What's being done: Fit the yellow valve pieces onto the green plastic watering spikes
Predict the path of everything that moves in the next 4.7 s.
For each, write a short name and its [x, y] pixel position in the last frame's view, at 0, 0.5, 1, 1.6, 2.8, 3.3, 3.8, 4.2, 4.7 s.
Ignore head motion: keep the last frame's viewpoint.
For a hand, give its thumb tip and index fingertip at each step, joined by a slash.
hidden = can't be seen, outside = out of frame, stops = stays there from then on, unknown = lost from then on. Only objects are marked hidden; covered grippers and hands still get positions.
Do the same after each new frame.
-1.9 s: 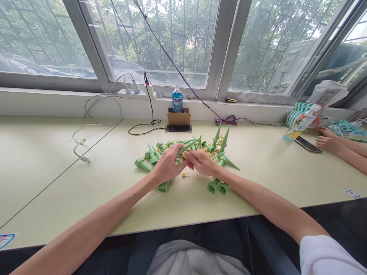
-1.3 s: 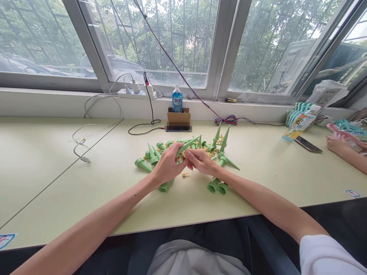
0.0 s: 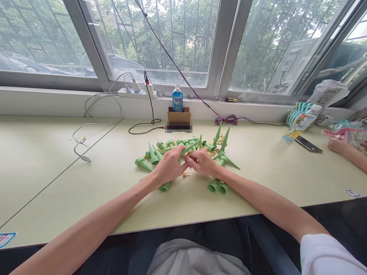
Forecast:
left hand: [187, 161]/[188, 152] [186, 161]/[187, 156] [186, 161]/[187, 156] [187, 161]/[187, 155] [188, 159]/[184, 157] stops
right hand: [185, 157]/[195, 167] [186, 157]/[192, 168] [185, 157]/[192, 168] [185, 156]/[192, 168] [187, 155]/[194, 163] [187, 156]/[192, 163] [187, 152]/[189, 161] [185, 155]/[187, 162] [185, 156]/[190, 164]

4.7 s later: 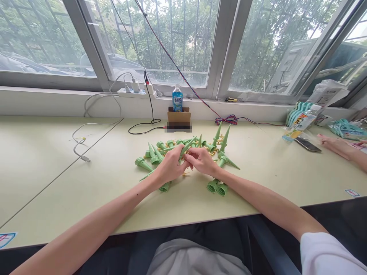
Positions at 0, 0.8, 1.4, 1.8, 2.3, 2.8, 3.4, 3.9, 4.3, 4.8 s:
green plastic watering spike: [185, 148] [184, 147] [184, 149] [184, 149] [184, 151] [183, 148] [182, 145] [175, 141] [174, 151] [174, 148]
small yellow valve piece: [186, 174] [186, 174] [186, 174] [186, 174] [186, 174] [186, 174] [183, 171] [184, 154] [190, 144] [190, 144]
left hand: [188, 161]/[183, 158] [191, 156]/[186, 154] [186, 145]/[181, 155] [188, 146]/[182, 156] [189, 147]/[182, 158] [186, 145]/[183, 155] [187, 147]/[185, 148] [182, 143]/[176, 145] [187, 151]/[181, 152] [189, 161]/[184, 163]
right hand: [185, 156]/[190, 164] [185, 152]/[187, 161] [181, 156]/[185, 160] [181, 157]/[186, 160] [181, 157]/[186, 161] [182, 157]/[193, 164] [183, 172]/[188, 174] [185, 159]/[188, 164] [193, 144]/[190, 148] [193, 144]/[191, 148]

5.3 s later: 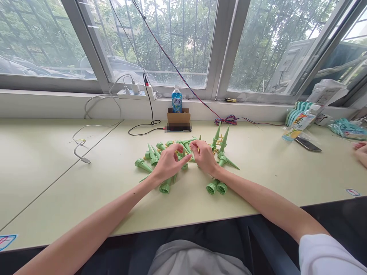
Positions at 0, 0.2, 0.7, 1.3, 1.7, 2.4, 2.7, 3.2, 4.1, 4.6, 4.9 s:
left hand: [191, 155]/[185, 153] [191, 155]/[185, 153] [191, 158]/[185, 155] [190, 158]/[186, 154] [189, 158]/[185, 155] [189, 156]/[184, 160] stops
right hand: [193, 145]/[191, 150] [193, 145]/[190, 149] [193, 146]/[190, 148] [188, 149]/[188, 149] stops

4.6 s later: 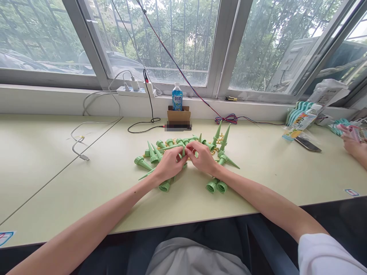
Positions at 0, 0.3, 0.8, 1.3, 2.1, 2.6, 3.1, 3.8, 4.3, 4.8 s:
left hand: [188, 155]/[183, 160] [189, 155]/[183, 160] [188, 155]/[183, 160] [188, 156]/[182, 161] [188, 156]/[181, 161] [188, 157]/[183, 161] [188, 156]/[182, 161] [188, 157]/[182, 161] [188, 155]/[184, 161] [186, 148]/[184, 153]

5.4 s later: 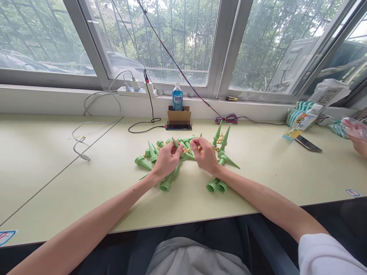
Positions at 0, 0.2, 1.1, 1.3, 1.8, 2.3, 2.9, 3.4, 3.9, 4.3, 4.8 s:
small yellow valve piece: [191, 143] [189, 144] [183, 149] stops
right hand: [192, 143]/[191, 146] [190, 145]/[189, 148] [185, 151]/[185, 151] [186, 150]/[184, 151] [185, 150]/[186, 154] [185, 150]/[185, 152] [185, 150]/[187, 155] [184, 151]/[188, 155] [184, 152]/[186, 155] [184, 151]/[190, 159] [184, 152]/[192, 160]

